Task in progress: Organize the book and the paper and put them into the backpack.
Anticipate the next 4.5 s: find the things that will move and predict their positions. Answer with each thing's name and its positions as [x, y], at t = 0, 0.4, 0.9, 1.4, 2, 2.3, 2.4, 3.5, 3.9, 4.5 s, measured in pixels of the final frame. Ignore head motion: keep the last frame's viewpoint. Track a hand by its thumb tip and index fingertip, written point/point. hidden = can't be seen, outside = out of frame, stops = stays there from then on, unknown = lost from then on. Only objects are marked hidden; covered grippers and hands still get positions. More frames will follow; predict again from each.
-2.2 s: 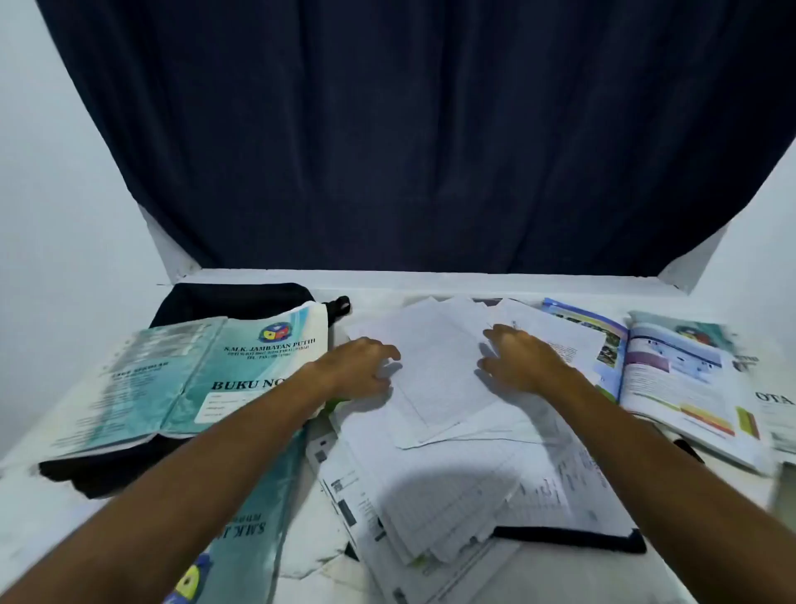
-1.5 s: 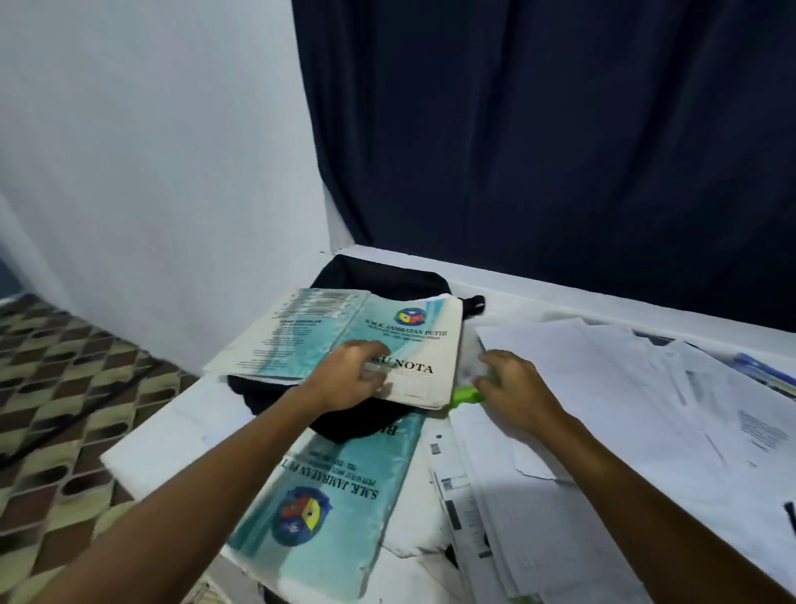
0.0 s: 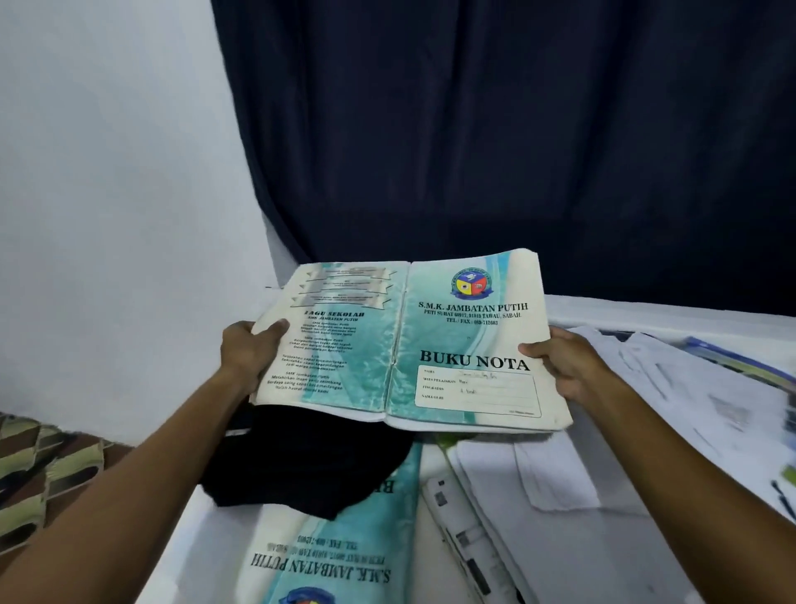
teal and white Buku Nota notebook: [400, 342] [590, 382] [630, 432] [626, 433] [638, 408] stops
black backpack: [305, 461] [305, 461] [305, 461] [305, 461] [305, 461] [323, 395] [320, 399] [325, 402] [323, 400] [338, 387]
left hand: [286, 319]/[274, 331] [488, 330]/[472, 338] [551, 375]/[518, 371] [551, 384]/[511, 378] [330, 429]/[315, 393] [299, 447]/[306, 394] [296, 448]/[304, 394] [240, 390]/[244, 367] [223, 393]/[242, 369] [220, 350]/[233, 354]
right hand: [518, 353]/[514, 333] [784, 428]/[785, 411] outside outside [434, 407]/[434, 381] [360, 425]/[376, 388] [362, 428]/[379, 391] [273, 357]/[267, 349] [269, 363]/[281, 353] [241, 355]/[247, 353]

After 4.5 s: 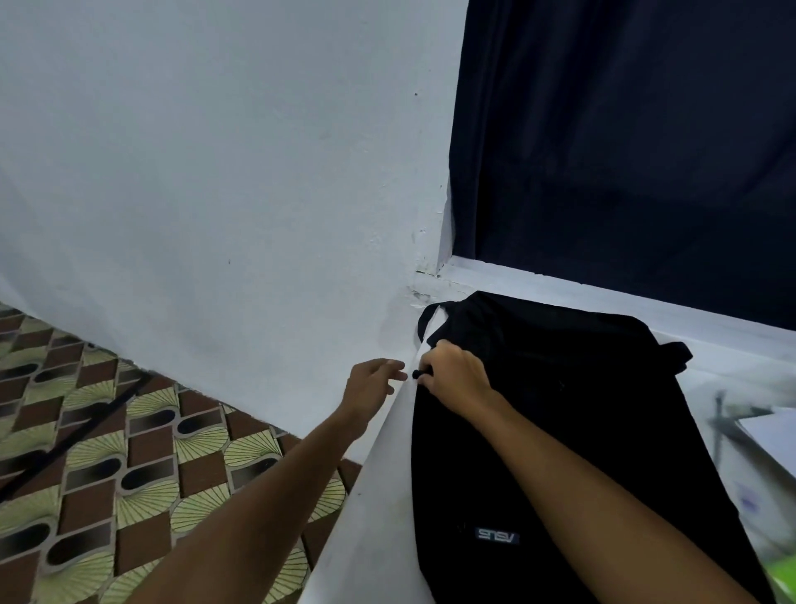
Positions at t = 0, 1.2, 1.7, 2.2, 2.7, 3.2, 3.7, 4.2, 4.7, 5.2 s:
black backpack: [572, 448] [581, 473] [587, 478] [616, 508] [624, 508] [611, 492] [567, 461] [569, 492] [560, 470] [562, 483]
left hand: [393, 362]/[406, 367] [424, 485]/[460, 473] [420, 477]/[423, 470] outside/[487, 582] outside/[627, 560] [697, 602]/[708, 599] outside [470, 533]/[440, 416] [443, 572]/[413, 435] [439, 581]/[415, 439]
right hand: [419, 372]/[422, 368] [446, 540]/[443, 530] outside outside outside [784, 587]/outside [691, 405]/[684, 406] [489, 453]/[483, 446] [425, 527]/[413, 496] [439, 561]/[405, 516]

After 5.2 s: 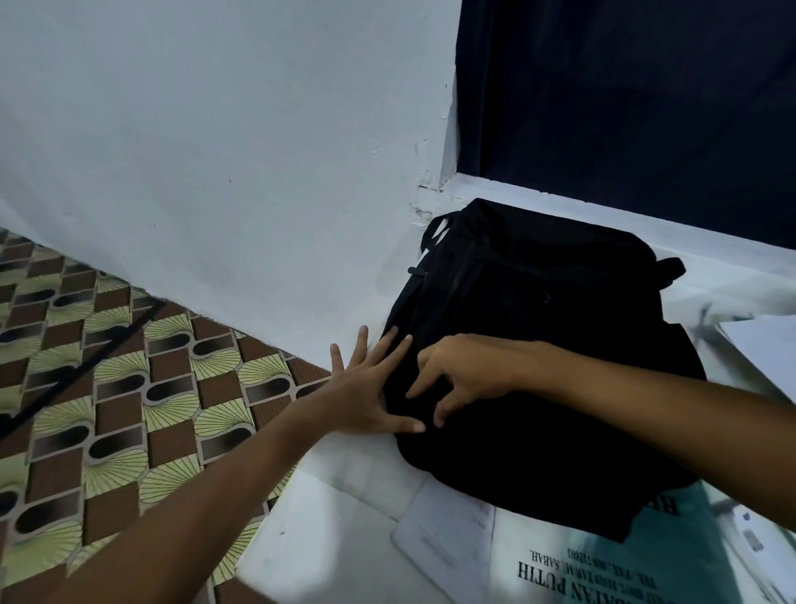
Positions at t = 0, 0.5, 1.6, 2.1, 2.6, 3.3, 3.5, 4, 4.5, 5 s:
black backpack: [541, 361] [539, 360] [537, 374] [536, 366] [525, 362] [539, 367] [554, 366] [552, 316] [518, 315] [514, 332]
left hand: [426, 433]/[411, 333] [424, 428]/[411, 333] [436, 429]/[422, 342] [441, 416]/[467, 363] [458, 404]/[467, 370] [522, 376]/[502, 383] [560, 264]/[573, 217] [487, 259]/[618, 157] [505, 222]/[552, 147] [526, 293]/[545, 229]
right hand: [427, 423]/[399, 391] [425, 405]/[423, 405] [502, 250]/[511, 246] [714, 469]/[655, 406] [668, 478]/[664, 463] [701, 439]/[681, 413] [746, 312]/[760, 235] [699, 295]/[691, 160] [593, 255]/[612, 178] [572, 288]/[576, 236]

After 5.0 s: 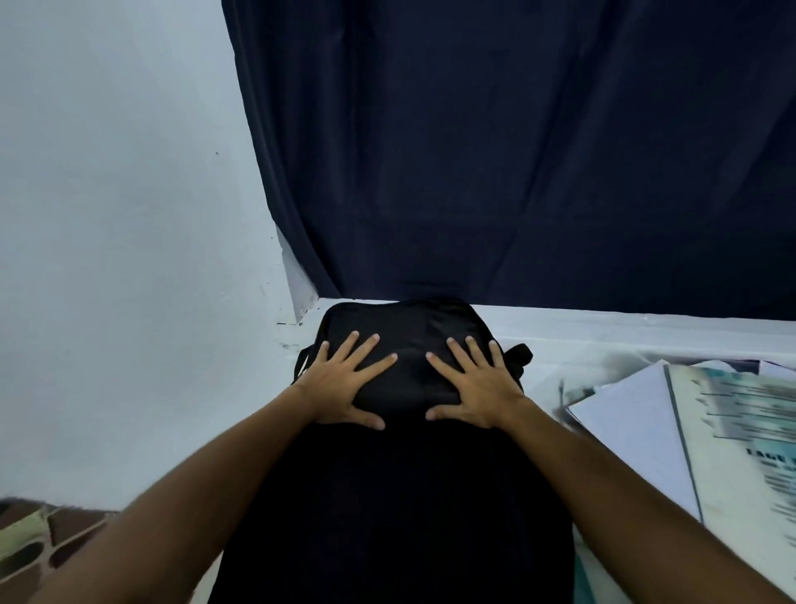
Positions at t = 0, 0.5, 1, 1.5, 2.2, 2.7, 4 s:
teal and white Buku Nota notebook: [740, 461] [740, 461] outside outside outside outside hidden
black backpack: [398, 461] [428, 458] [510, 467] stops
left hand: [387, 428]/[395, 351] [527, 421]/[514, 349] outside/[741, 457] outside/[759, 476] outside outside outside
right hand: [427, 413]/[428, 348] [554, 414]/[557, 358] outside outside outside outside outside

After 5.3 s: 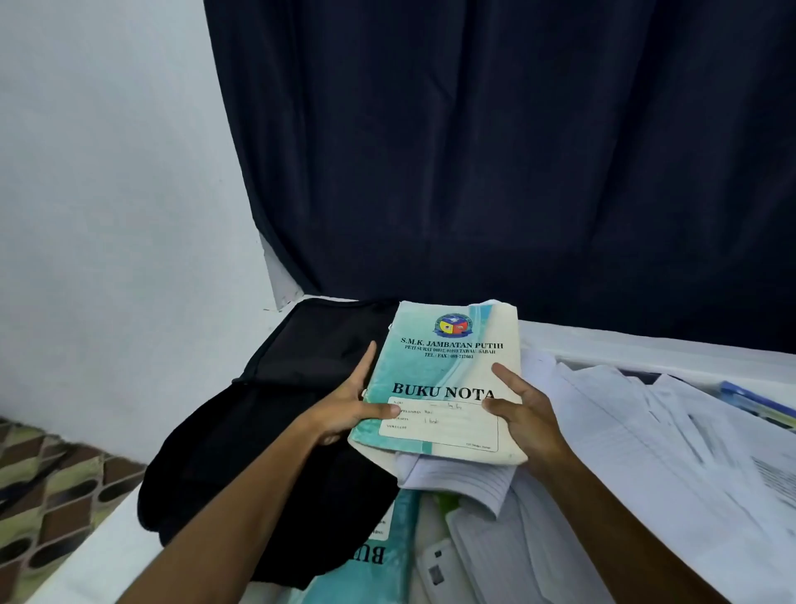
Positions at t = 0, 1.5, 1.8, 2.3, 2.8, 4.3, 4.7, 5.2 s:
teal and white Buku Nota notebook: [442, 380] [386, 340] [300, 288] [260, 363] [253, 359] [332, 376] [328, 372] [362, 399]
loose lined paper sheet: [460, 479] [436, 418] [407, 400] [399, 412] [417, 406] [606, 454] stops
left hand: [397, 416]/[377, 347] [370, 382]/[338, 320] [316, 363]/[279, 338] [304, 394]/[288, 390] [319, 411]/[242, 385] [302, 417]/[240, 397] [289, 402]/[230, 391] [336, 435]/[328, 377]
right hand: [481, 403]/[489, 365] [388, 309]/[382, 324] [454, 345]/[463, 329] [441, 415]/[465, 383] [348, 403]/[382, 377] [425, 369]/[448, 339] [433, 385]/[468, 360] [442, 416]/[466, 353]

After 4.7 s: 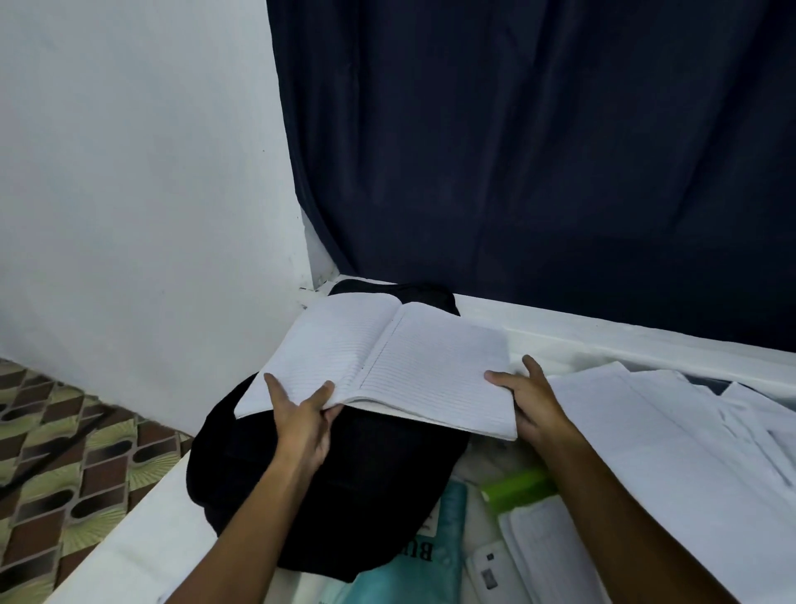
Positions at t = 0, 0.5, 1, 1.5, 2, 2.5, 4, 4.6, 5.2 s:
teal and white Buku Nota notebook: [379, 359] [421, 392] [480, 416] [488, 419] [615, 470] [741, 596] outside stops
teal and white Buku Nota notebook: [404, 570] [404, 570] [404, 570] [404, 570] [404, 570] [404, 570] outside outside outside
left hand: [334, 386]/[274, 371] [387, 426]/[385, 366] [436, 493]/[440, 411] [429, 412]/[387, 359] [533, 467]/[503, 382] [637, 570]/[631, 487] outside/[296, 559] [198, 550]/[216, 556] [222, 596]/[243, 580]
right hand: [485, 379]/[520, 354] [495, 413]/[524, 348] [545, 369]/[533, 364] [531, 445]/[537, 392] [683, 487]/[733, 425] outside outside/[399, 601] outside/[419, 603] outside/[419, 597]

